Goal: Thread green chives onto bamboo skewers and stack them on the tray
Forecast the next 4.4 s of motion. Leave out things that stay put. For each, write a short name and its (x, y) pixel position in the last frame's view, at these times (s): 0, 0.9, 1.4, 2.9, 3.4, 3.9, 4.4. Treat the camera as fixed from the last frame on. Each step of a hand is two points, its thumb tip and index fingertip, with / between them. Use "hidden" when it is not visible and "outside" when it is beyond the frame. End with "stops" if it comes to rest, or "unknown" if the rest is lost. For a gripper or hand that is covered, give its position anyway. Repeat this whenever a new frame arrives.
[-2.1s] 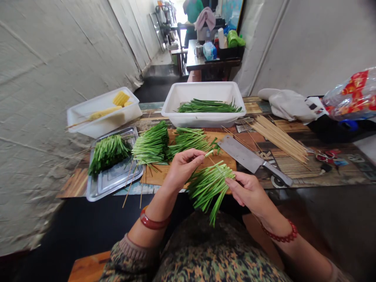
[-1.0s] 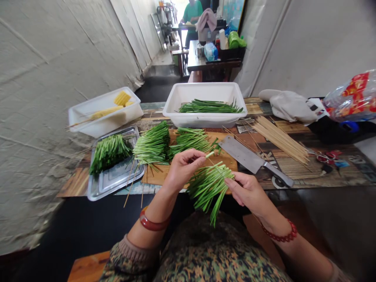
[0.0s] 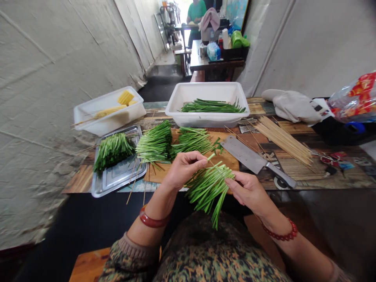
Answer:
bamboo skewer of chives: (211, 186) (212, 188) (225, 177) (218, 180) stops
single chive stalk: (207, 160) (210, 168) hidden hidden hidden hidden hidden
single chive stalk: hidden hidden (212, 146) (214, 151) (214, 152) (213, 154) (214, 157)
left hand: (210, 162)/(208, 167) (218, 169)/(213, 177) (208, 151)/(210, 153) (217, 155)/(215, 155) (215, 154)/(214, 156) (215, 155)/(213, 159) (216, 159)/(212, 163)
right hand: (224, 179)/(230, 190) (225, 177)/(224, 185) (239, 169)/(244, 181) (231, 172)/(233, 183) stops

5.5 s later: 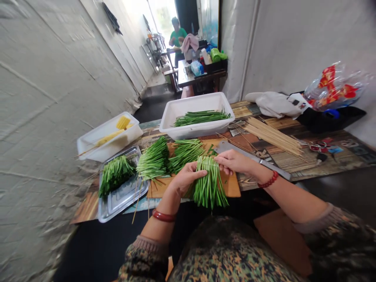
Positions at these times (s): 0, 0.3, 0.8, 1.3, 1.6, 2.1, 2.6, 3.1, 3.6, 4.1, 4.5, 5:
bamboo skewer of chives: (209, 182) (204, 178) (205, 178) (201, 179) (209, 179) (210, 170) stops
steel cleaver: (250, 158) (250, 158) (250, 158) (250, 158) (250, 158) (248, 158) (249, 159) (242, 168) (235, 170) (232, 165) stops
left hand: (209, 173)/(211, 170) (203, 168)/(205, 165) (204, 168)/(207, 164) (208, 167)/(207, 166) (212, 164)/(209, 156) (218, 179)/(217, 164) stops
right hand: (212, 161)/(220, 169) (214, 160)/(217, 167) (213, 159)/(218, 167) (222, 174)/(220, 179) (226, 181)/(228, 189) (261, 165)/(257, 158) (262, 169)/(263, 167) (257, 185)/(247, 171) (250, 186)/(238, 174) (247, 183)/(236, 173) (245, 182)/(233, 171) (245, 180)/(237, 174)

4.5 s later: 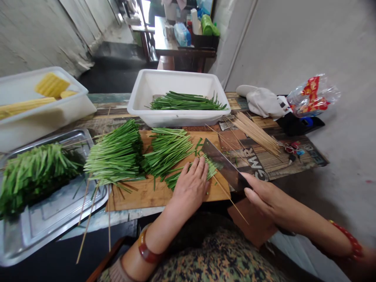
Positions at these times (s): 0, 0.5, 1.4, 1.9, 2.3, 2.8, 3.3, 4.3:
bamboo skewer of chives: (197, 172) (198, 171) (197, 173) (197, 179) (193, 180) (194, 182) (180, 197) (21, 215)
steel cleaver: (230, 171) (230, 170) (238, 172) (247, 166) (239, 160) stops
left hand: (208, 180)/(208, 165) (208, 180)/(208, 165) (204, 183)/(208, 167) (198, 175)/(195, 161) (194, 176)/(192, 168) (196, 177)/(193, 172) (178, 212)/(182, 193) outside
right hand: (245, 190)/(230, 176) (244, 187)/(232, 178) (254, 189)/(243, 187) (255, 178)/(255, 185) (251, 167)/(244, 159) (246, 181)/(239, 173) (192, 186)/(204, 193) (66, 176)/(73, 178)

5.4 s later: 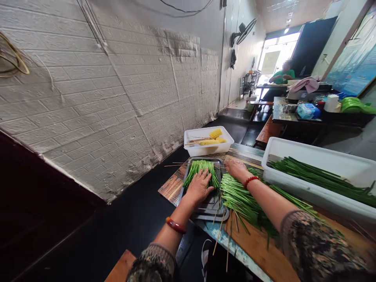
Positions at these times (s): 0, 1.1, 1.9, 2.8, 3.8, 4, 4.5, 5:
bamboo skewer of chives: (240, 197) (240, 197) (240, 197) (244, 189) (250, 192) (257, 194) (256, 192) (251, 191)
left hand: (213, 189)/(213, 175) (228, 198)/(224, 204) (224, 195)/(219, 199) (222, 194)/(221, 197) (227, 191)/(226, 196) (236, 192)/(231, 195) (236, 193)/(230, 193) (229, 191)/(225, 194)
right hand: (224, 168)/(224, 165) outside/(350, 276) outside/(358, 279) outside/(348, 276) outside/(344, 274) outside/(343, 276) (289, 207)/(275, 200) (248, 167)/(249, 171)

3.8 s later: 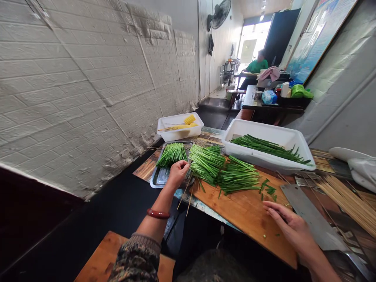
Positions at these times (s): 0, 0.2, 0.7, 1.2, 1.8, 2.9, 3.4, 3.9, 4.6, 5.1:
bamboo skewer of chives: (207, 162) (208, 161) (208, 160) (207, 161) (227, 151) (269, 203) (266, 204) (268, 205) (262, 200) (259, 201)
left hand: (190, 164)/(189, 168) (193, 162)/(191, 166) (193, 162)/(190, 165) (189, 162)/(188, 166) (195, 157)/(194, 147) (273, 189)/(268, 191) (274, 195)/(271, 195) (281, 204)/(279, 200) (272, 187)/(263, 192) (273, 187)/(266, 192)
right hand: (269, 210)/(263, 204) (267, 209)/(262, 205) (227, 165)/(220, 163) (206, 143)/(208, 147) (256, 152)/(248, 157) (287, 196)/(292, 210) (283, 197)/(289, 212) (286, 199)/(291, 213) (291, 203)/(285, 209) (289, 204)/(285, 210)

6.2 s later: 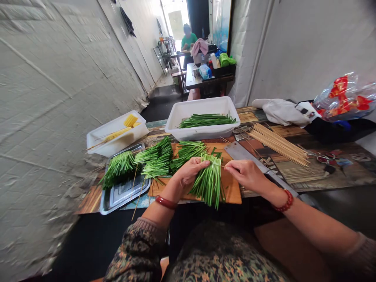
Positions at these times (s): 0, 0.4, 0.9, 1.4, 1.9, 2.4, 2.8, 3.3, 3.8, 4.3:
bamboo skewer of chives: (209, 179) (213, 189) (214, 184) (215, 182) (215, 181) (212, 183) (210, 185) (211, 184) (216, 184) (217, 182)
single chive stalk: hidden hidden hidden hidden (205, 148) (209, 157) (208, 160) (210, 163) (216, 165) hidden
left hand: (212, 164)/(212, 169) (222, 174)/(224, 177) (193, 150)/(196, 152) (196, 145)/(197, 146) (207, 149)/(207, 150) (212, 159)/(210, 158) (210, 160)/(210, 161) (213, 163)/(214, 165) (222, 165)/(219, 173) (197, 149)/(198, 149)
right hand: (227, 167)/(228, 175) (227, 179)/(228, 178) (225, 171)/(224, 173) (224, 170)/(222, 171) (226, 170)/(223, 172) (223, 170)/(219, 174) (222, 171)/(218, 175) (222, 171)/(219, 176) (226, 171)/(225, 178) (228, 171)/(229, 178)

